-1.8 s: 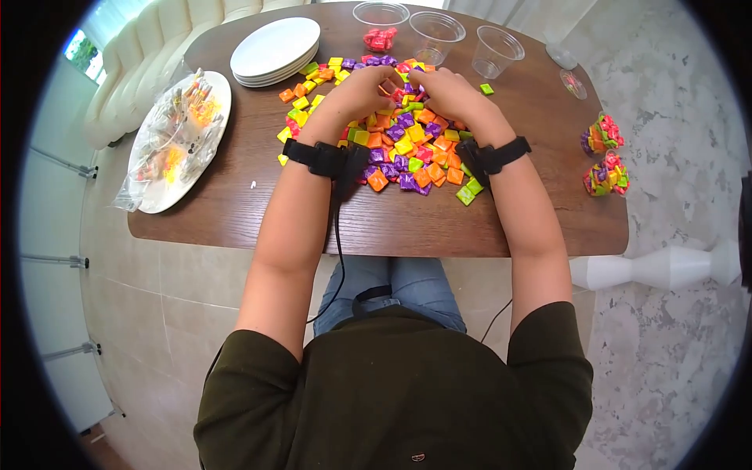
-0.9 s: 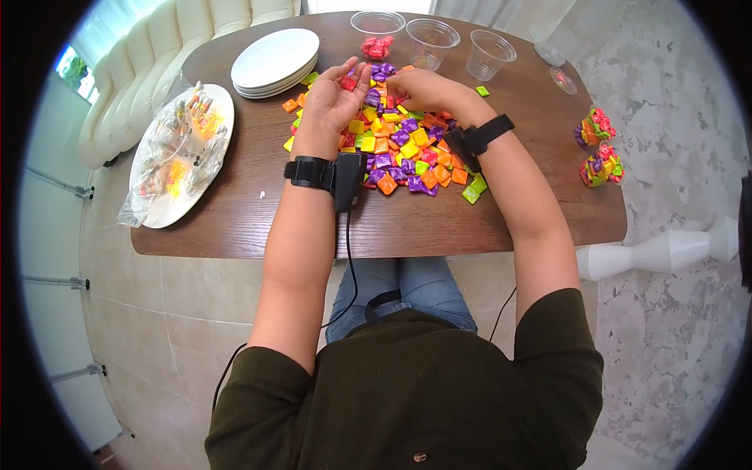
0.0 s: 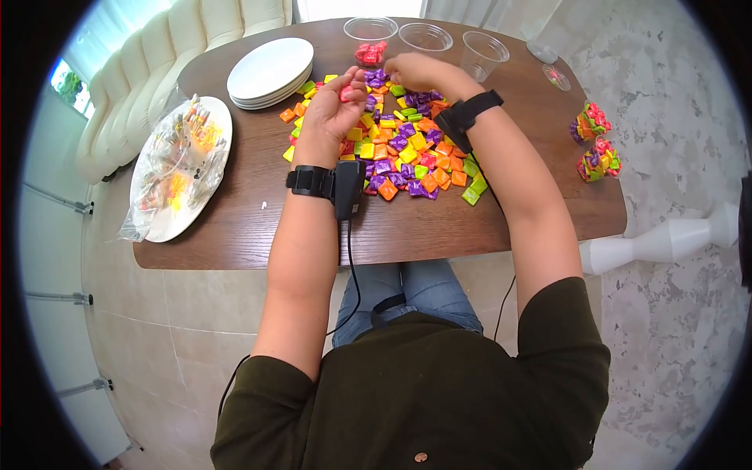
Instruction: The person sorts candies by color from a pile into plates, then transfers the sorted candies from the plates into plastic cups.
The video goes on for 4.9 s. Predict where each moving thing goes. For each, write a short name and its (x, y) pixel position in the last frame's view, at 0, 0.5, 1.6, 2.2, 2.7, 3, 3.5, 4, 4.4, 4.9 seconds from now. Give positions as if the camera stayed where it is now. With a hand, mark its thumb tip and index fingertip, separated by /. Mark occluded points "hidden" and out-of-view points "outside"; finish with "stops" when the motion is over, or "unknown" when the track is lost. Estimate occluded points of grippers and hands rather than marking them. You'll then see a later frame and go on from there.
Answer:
handful of red wrapped candies: (348, 93) (351, 95) (373, 92) (375, 91) (389, 101) (386, 105) (371, 39) (377, 21) hidden hidden
left hand: (349, 73)/(356, 67) (355, 76)/(361, 67) (367, 74)/(381, 70) (364, 76)/(380, 70) (379, 78)/(399, 78) (386, 83)/(402, 82) (385, 32)/(382, 31) (380, 35)/(386, 23) (363, 51)/(366, 37) (332, 166)/(345, 113)
right hand: (390, 80)/(388, 70) (435, 77)/(438, 72) (442, 111)/(442, 98) (440, 128)/(442, 119) (407, 89)/(413, 77) (406, 78)/(414, 69) (432, 108)/(431, 91) (469, 80)/(469, 60) (467, 84)/(466, 63) (445, 95)/(446, 74)

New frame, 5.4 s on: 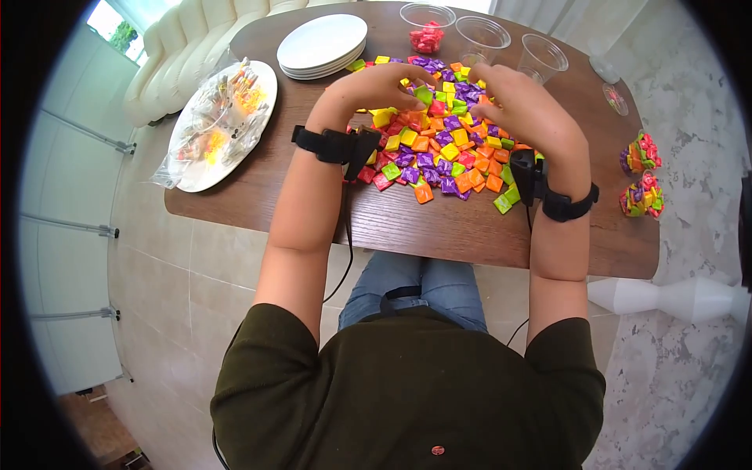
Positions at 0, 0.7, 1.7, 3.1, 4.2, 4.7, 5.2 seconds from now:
handful of red wrapped candies: hidden (363, 158) (494, 74) (518, 103) (527, 101) (516, 103) (505, 110)
left hand: (421, 103)/(430, 85) (354, 60)/(365, 52) (445, 107)/(446, 94) (467, 116)/(475, 108) (491, 133)/(494, 125) (465, 114)/(468, 97) (481, 93)/(490, 69)
right hand: (478, 102)/(474, 74) (369, 166)/(349, 150) (484, 75)/(482, 78) (527, 77)/(505, 80) (531, 82)/(515, 82) (524, 77)/(500, 84) (512, 82)/(489, 91)

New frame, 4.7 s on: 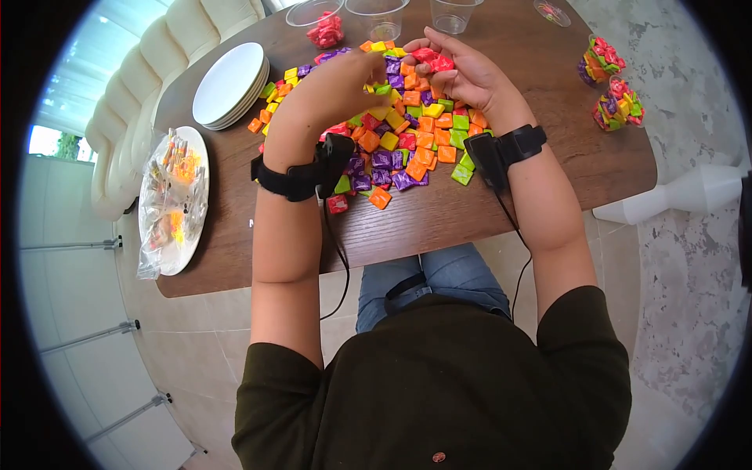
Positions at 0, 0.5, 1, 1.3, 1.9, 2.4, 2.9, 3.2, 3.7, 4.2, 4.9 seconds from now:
handful of red wrapped candies: (434, 60) (424, 73) (434, 56) (432, 62) (423, 63) (423, 64) (410, 80) (390, 82) outside hidden hidden
left hand: (381, 97)/(378, 76) (386, 68)/(384, 39) (407, 146)/(409, 136) (407, 136)/(400, 121) (337, 79)/(329, 68) (336, 128)/(332, 112) (344, 78)/(338, 69) (328, 53)/(328, 43) (192, 64)/(188, 59) (194, 74)/(189, 65) (227, 75)/(218, 61)
right hand: (430, 29)/(409, 47) (418, 39)/(399, 60) (440, 24)/(407, 39) (432, 27)/(404, 49) (418, 48)/(400, 48) (417, 49)/(401, 51) (401, 64)/(385, 63) (385, 64)/(369, 68) (295, 5)/(303, 4) (309, 15)/(297, 3) (315, 129)/(300, 122)

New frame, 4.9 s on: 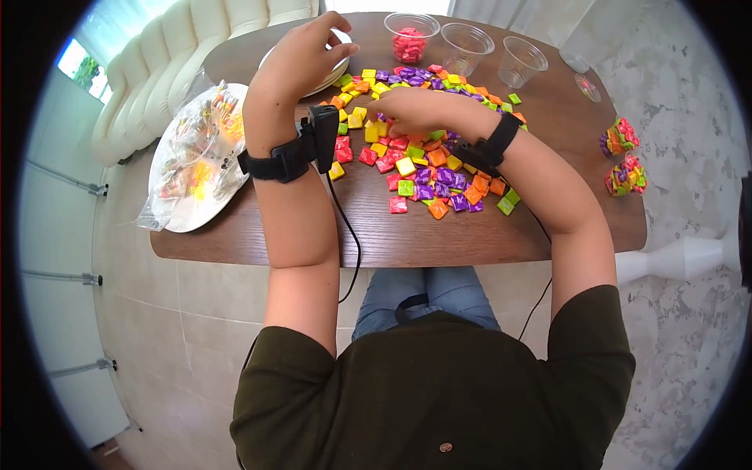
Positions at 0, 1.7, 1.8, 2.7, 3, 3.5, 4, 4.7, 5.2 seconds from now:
handful of red wrapped candies: (343, 149) (373, 113) (399, 87) (430, 76) (429, 74) (471, 82) (437, 104) (460, 82) (457, 47)
left hand: (352, 46)/(343, 30) (341, 51)/(331, 39) (343, 53)/(333, 42) (367, 118)/(365, 105) (370, 138)/(372, 117) (369, 136)/(375, 109) (378, 112)/(379, 94) (449, 66)/(454, 56) (365, 4)/outside
right hand: (390, 131)/(376, 119) (374, 119)/(368, 107) (398, 91)/(395, 86) (435, 77)/(431, 72) (429, 79)/(427, 71) (462, 63)/(446, 70) (428, 108)/(432, 100) (459, 59)/(441, 63) (448, 37)/(439, 38)

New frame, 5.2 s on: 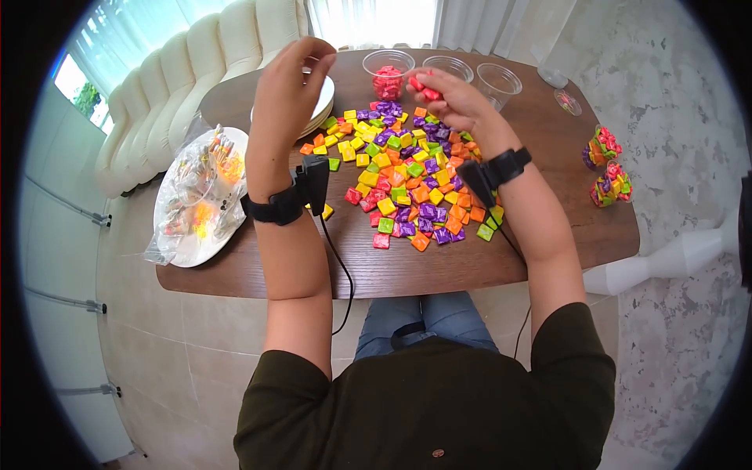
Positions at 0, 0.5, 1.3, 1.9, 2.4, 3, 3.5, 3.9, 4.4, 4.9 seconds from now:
handful of red wrapped candies: (425, 86) (392, 45) hidden hidden hidden hidden hidden hidden hidden hidden
handful of red wrapped candies: hidden hidden hidden hidden (399, 123) (405, 130) (412, 139) (496, 90) (495, 95) (474, 106)
left hand: (332, 58)/(328, 54) (298, 59)/(294, 56) (310, 74)/(302, 65) (323, 85)/(318, 71) (331, 94)/(324, 78) (358, 108)/(348, 87) (366, 114)/(362, 93) (395, 169)/(398, 159) (398, 175)/(405, 158) (397, 172)/(399, 154)
right hand: (418, 76)/(410, 78) (389, 53)/(387, 48) (380, 60)/(374, 49) (370, 115)/(359, 110) (406, 124)/(398, 121) (376, 206)/(363, 187) (416, 139)/(408, 133) (499, 77)/(486, 71) (497, 81)/(488, 77) (473, 97)/(467, 88)

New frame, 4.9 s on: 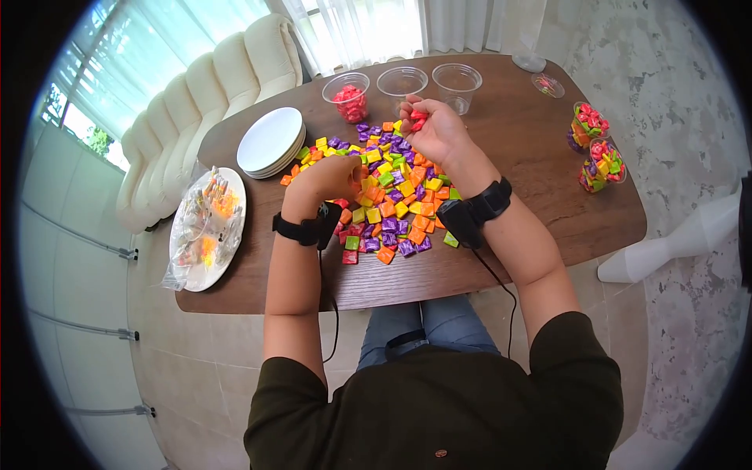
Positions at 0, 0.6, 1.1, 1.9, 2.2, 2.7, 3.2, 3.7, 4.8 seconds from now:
handful of red wrapped candies: (417, 115) (412, 120) (413, 120) (391, 137) (390, 141) (377, 155) (385, 143) (386, 141) (383, 147)
left hand: (355, 192)/(355, 175) (373, 145)/(373, 133) (374, 176)/(375, 164) (338, 210)/(345, 195) (340, 207)/(342, 195) (354, 157)/(355, 142) (334, 230)/(334, 210) (341, 210)/(343, 194) (362, 137)/(359, 117)
right hand: (413, 106)/(408, 99) (410, 100)/(405, 102) (415, 103)/(405, 101) (390, 118)/(380, 121) (388, 122)/(378, 124) (375, 133)/(372, 139) (383, 123)/(373, 125) (383, 124)/(374, 124) (378, 126)/(368, 136)

